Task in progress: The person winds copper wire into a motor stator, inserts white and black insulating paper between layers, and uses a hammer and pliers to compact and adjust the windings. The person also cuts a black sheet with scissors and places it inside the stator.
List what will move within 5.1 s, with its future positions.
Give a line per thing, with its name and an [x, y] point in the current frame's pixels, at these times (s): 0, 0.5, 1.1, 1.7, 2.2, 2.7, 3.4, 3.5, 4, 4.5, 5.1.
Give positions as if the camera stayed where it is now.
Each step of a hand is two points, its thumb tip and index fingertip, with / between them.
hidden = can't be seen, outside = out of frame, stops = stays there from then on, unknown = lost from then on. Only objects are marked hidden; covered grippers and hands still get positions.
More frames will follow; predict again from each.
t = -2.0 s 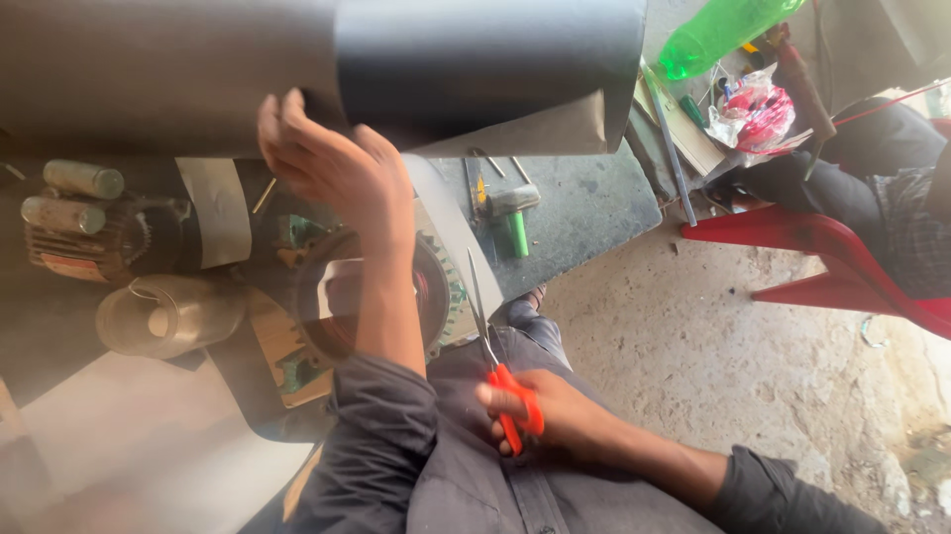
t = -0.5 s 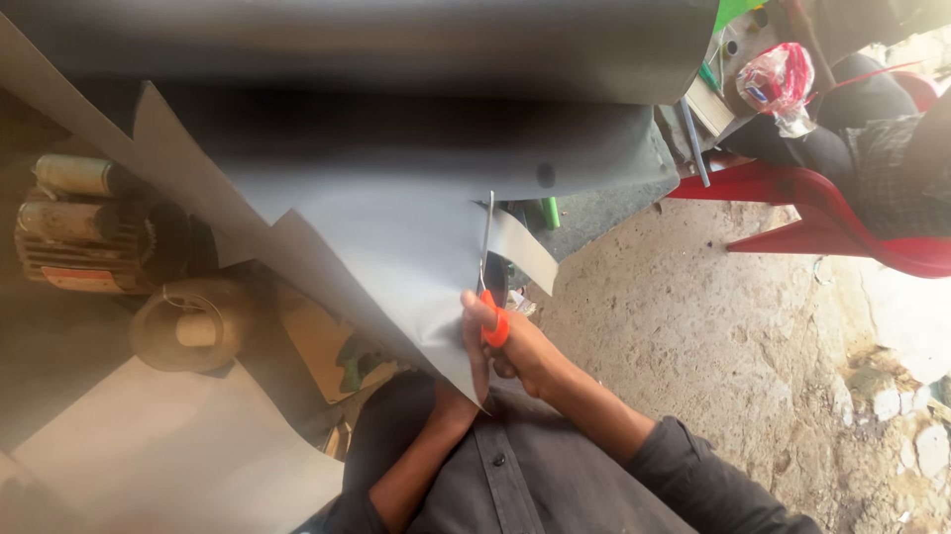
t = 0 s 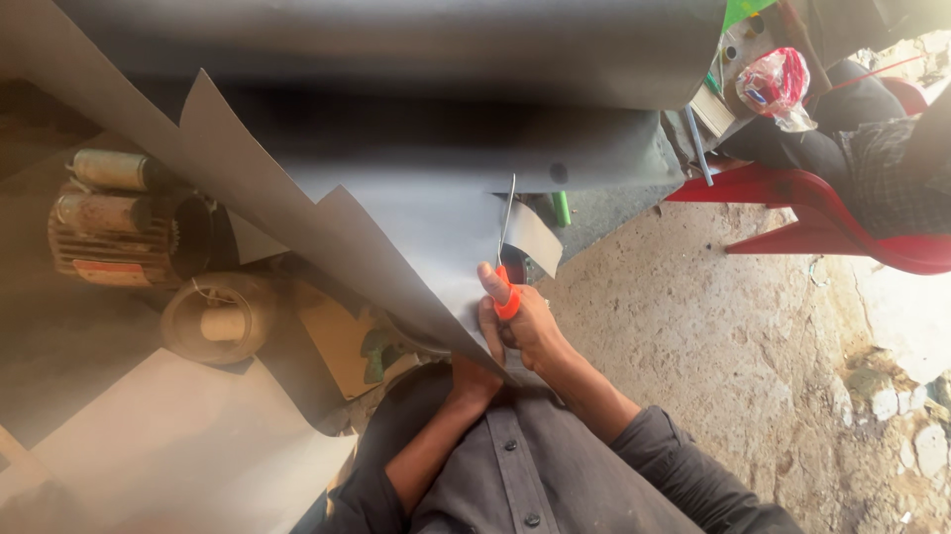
orange-handled scissors: [502, 267] [503, 238] [645, 258] [674, 164] [674, 164] [674, 164] [674, 164] [672, 152] [652, 177] [634, 251] [629, 254]
large roll of black sheet: [386, 119] [385, 102] [457, 22] stops
black insulating paper strip: hidden hidden [600, 221] [601, 212] [621, 226] [613, 218] [644, 193] [653, 188] [586, 173] [596, 163] [542, 142]
left hand: [487, 303]/[504, 318] [478, 293]/[488, 278] [586, 261]/[560, 233] [587, 228]/[567, 217] [561, 199]/[551, 228] [607, 209]/[601, 201] [618, 204]/[596, 194] [623, 202]/[604, 190] [565, 165]/[550, 148] [582, 137]/[567, 116] [529, 129]/[514, 117]
right hand: [488, 265]/[494, 310] [493, 236]/[490, 275] [616, 276]/[629, 278] [609, 262]/[587, 205] [619, 265]/[601, 254] [674, 205]/[676, 187] [637, 168]/[677, 172] [624, 161]/[685, 170] [638, 194]/[620, 195] [655, 280]/[601, 279] [646, 283]/[597, 278]

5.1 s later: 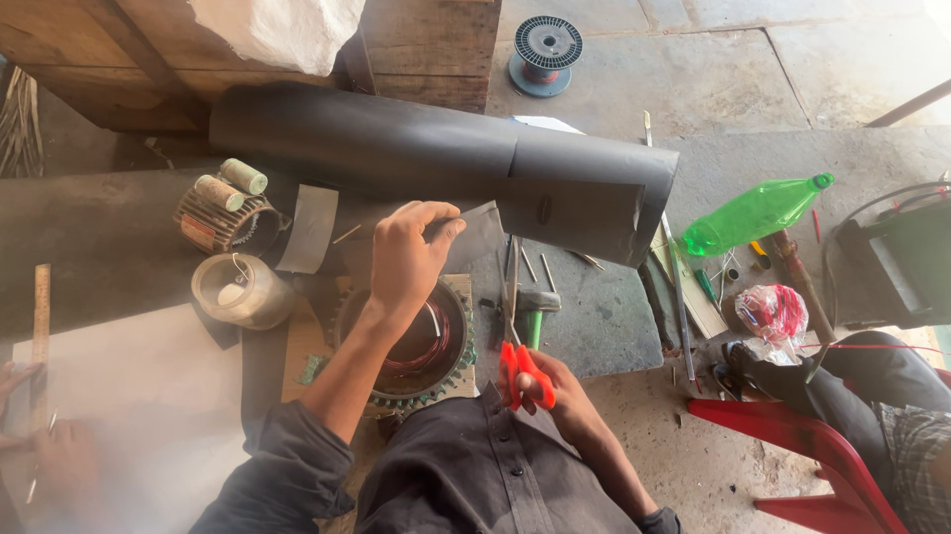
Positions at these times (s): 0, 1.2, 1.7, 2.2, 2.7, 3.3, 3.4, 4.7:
orange-handled scissors: [514, 344] [535, 324] [591, 338] [554, 331] stops
black insulating paper strip: [468, 234] [476, 268] [430, 284] [412, 280] [381, 285] [374, 300] [374, 298] [413, 287]
left hand: [465, 225]/[457, 215] [479, 257]/[475, 240] [382, 269]/[367, 253] [372, 289]/[359, 279] [371, 301]/[368, 289] [384, 333]/[380, 331] [386, 315]/[377, 336] [395, 294]/[392, 303]
right hand: [522, 375]/[504, 374] [532, 355]/[522, 357] [582, 366]/[603, 340] [520, 290]/[539, 251] [414, 269]/[403, 268] [402, 281]/[383, 288] [405, 280]/[395, 285] [452, 301]/[454, 302]

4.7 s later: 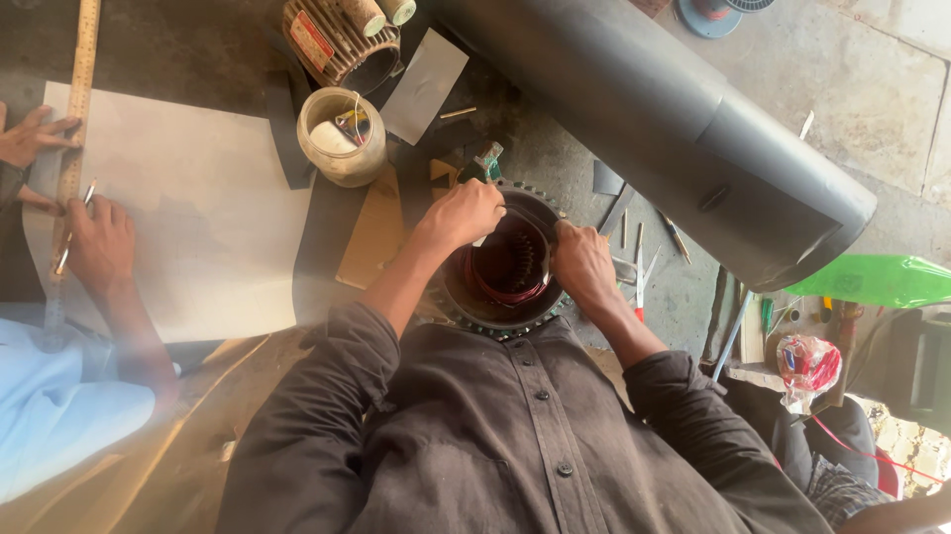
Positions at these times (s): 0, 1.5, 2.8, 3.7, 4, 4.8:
black insulating paper strip: [528, 212] [508, 228] [515, 214] stops
white insulating paper piece: [483, 237] [483, 237] [483, 237] [483, 237] [504, 221] [508, 221]
left hand: [502, 209]/[491, 215] [496, 233]/[498, 226] [478, 229]/[478, 234] [482, 226]/[478, 235] [487, 222]/[479, 228] [475, 218]/[476, 223]
right hand: [555, 241]/[556, 242] [529, 230]/[507, 222] [547, 255]/[541, 235] [536, 249]/[538, 249] [532, 244]/[536, 253] [533, 236]/[533, 239]

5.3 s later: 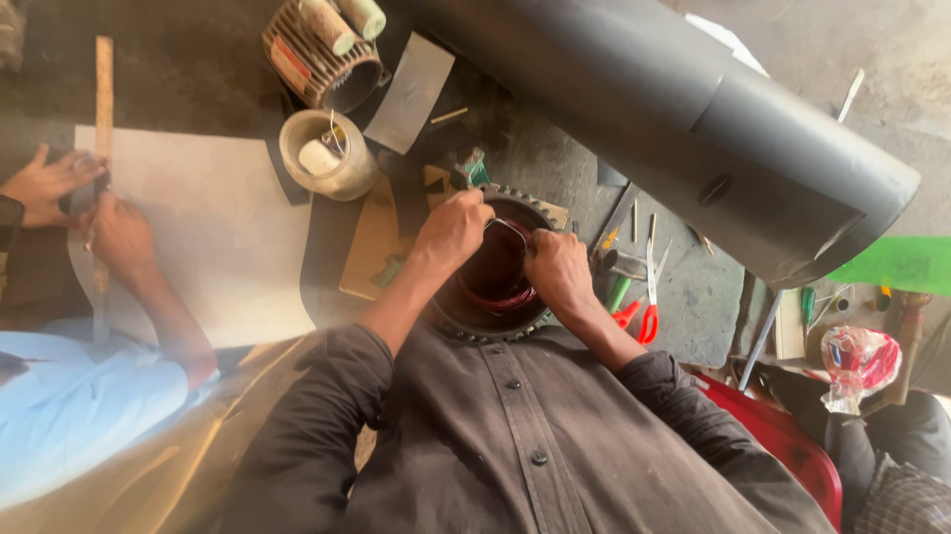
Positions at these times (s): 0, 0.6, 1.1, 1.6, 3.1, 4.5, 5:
black insulating paper strip: [513, 221] [517, 223] [494, 216] [474, 218] [502, 211] [492, 226] [485, 228]
white insulating paper piece: [508, 225] [512, 227] [488, 229] [475, 237] [579, 232] [609, 212] [609, 212]
left hand: [483, 215]/[486, 218] [498, 207]/[493, 214] [474, 227]/[470, 233] [463, 237]/[465, 236] [473, 231]/[482, 218] [472, 243]/[458, 240] [464, 252]/[454, 257]
right hand: [530, 244]/[537, 250] [529, 244]/[528, 239] [512, 230]/[510, 224] [495, 221]/[482, 217] [603, 244]/[610, 253] [523, 238]/[516, 224] [508, 226]/[501, 219]

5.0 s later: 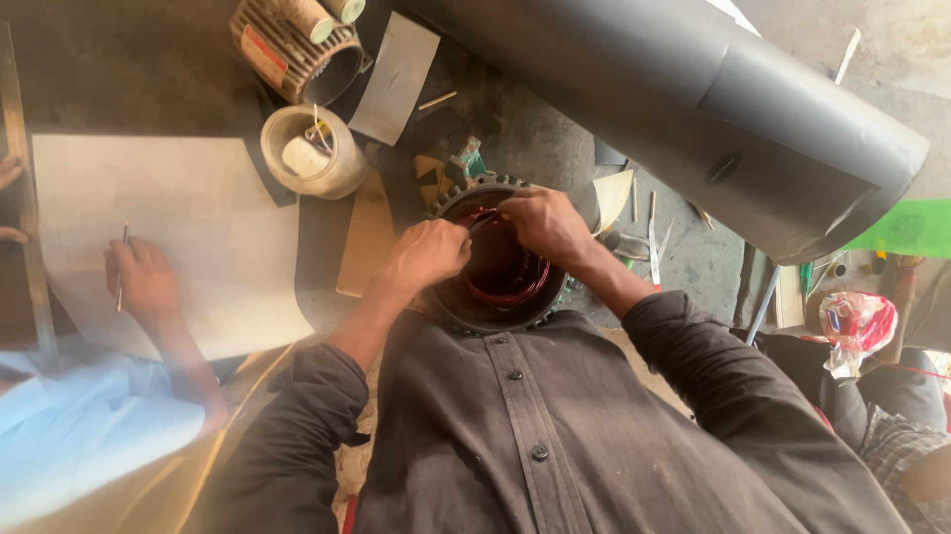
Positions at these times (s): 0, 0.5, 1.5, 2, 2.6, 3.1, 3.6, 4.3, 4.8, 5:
black insulating paper strip: [484, 217] [524, 226] [510, 211] [503, 204] [482, 216] [519, 224] [505, 228] [484, 210] [498, 210] [500, 209]
green-handled hammer: [627, 252] [627, 252] [627, 252] [627, 252] [627, 252] [627, 252] [627, 252] [612, 250] [539, 244] [539, 275]
left hand: [464, 243]/[454, 248] [509, 229]/[507, 222] [495, 226]/[503, 192] [491, 233]/[494, 187] [468, 233]/[461, 216] [488, 214]/[507, 174] [480, 216]/[502, 177] [473, 245]/[473, 213] [482, 228]/[488, 211] [485, 219]/[491, 209]
right hand: [509, 213]/[500, 206] [533, 243]/[542, 245] [512, 227]/[523, 223] [503, 216]/[501, 201] [500, 219]/[496, 208] [556, 231]/[554, 226] [658, 252]/[669, 246] [605, 268]/[613, 255] [550, 276]/[567, 250] [554, 271]/[559, 234]

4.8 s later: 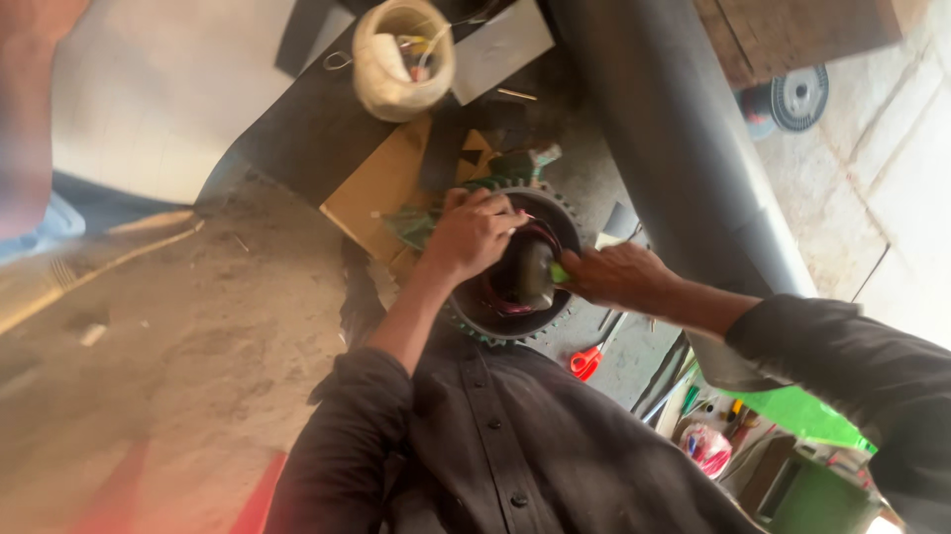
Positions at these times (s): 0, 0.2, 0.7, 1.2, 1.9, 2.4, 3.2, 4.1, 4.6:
orange-handled scissors: [597, 350] [597, 350] [597, 350] [597, 350] [597, 350] [597, 350] [596, 352] [595, 357] [554, 366]
black insulating paper strip: [532, 225] [534, 226] [520, 215] [522, 224] [516, 221] [531, 224] [518, 246] [521, 257] [530, 257]
green-handled hammer: [545, 274] [534, 302] [521, 265] [574, 224] [571, 213] [628, 276] [642, 347] stops
left hand: [509, 234]/[523, 222] [516, 227]/[525, 221] [514, 200]/[520, 195] [517, 234]/[519, 212] [503, 236]/[499, 228] [521, 238]/[527, 214] [509, 241]/[511, 227] [516, 243]/[512, 227] [527, 250]/[529, 224]
right hand: [542, 308]/[562, 293] [551, 306]/[568, 276] [549, 263]/[560, 242] [578, 244]/[586, 235] [566, 239]/[566, 256] [618, 288]/[623, 294] [589, 345]/[607, 349] [583, 349]/[596, 358] [531, 367]/[531, 360]

